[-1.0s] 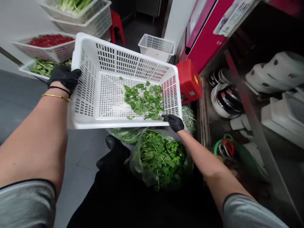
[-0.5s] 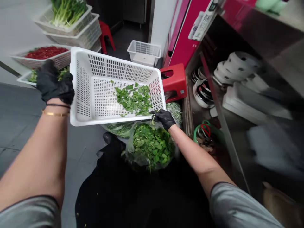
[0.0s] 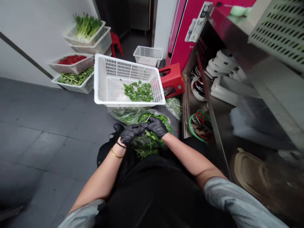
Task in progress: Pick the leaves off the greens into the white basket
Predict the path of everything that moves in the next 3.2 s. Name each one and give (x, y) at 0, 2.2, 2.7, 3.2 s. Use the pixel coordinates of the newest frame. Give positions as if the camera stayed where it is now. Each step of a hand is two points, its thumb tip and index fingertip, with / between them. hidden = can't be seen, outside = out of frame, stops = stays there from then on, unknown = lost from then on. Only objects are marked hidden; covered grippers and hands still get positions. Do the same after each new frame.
right hand: (140, 123)/(146, 124) (142, 86)/(141, 89) (156, 132)/(157, 132) (161, 121)/(160, 119)

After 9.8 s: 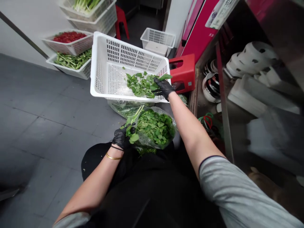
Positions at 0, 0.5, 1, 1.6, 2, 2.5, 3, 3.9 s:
leafy green stems: hidden (151, 117) (146, 120) (147, 122) (147, 120) (143, 120) (148, 123) (150, 132)
right hand: (157, 78)/(157, 83) (145, 116)/(142, 119) (156, 128)/(156, 122) (149, 122)/(150, 122) (153, 112)/(152, 116) (141, 135)/(140, 134) (145, 125)/(142, 123) (157, 135)/(156, 141)

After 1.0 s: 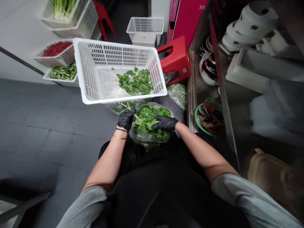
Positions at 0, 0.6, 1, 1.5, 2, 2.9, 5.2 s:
leafy green stems: (140, 119) (141, 121) (140, 119) (135, 120) (140, 122) (143, 132) (127, 123)
right hand: (151, 125)/(151, 119) (143, 120)/(144, 120) (145, 110)/(145, 114) (135, 135)/(136, 134) (136, 125)/(135, 123) (147, 134)/(150, 139) (132, 123)/(133, 124)

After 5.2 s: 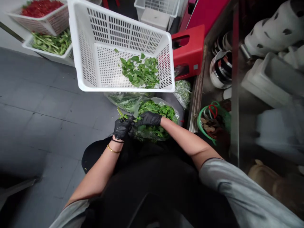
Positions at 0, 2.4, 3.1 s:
leafy green stems: (132, 119) (144, 138) (148, 150)
right hand: (137, 120)/(138, 120) (144, 146)/(144, 139) (154, 147)/(158, 141)

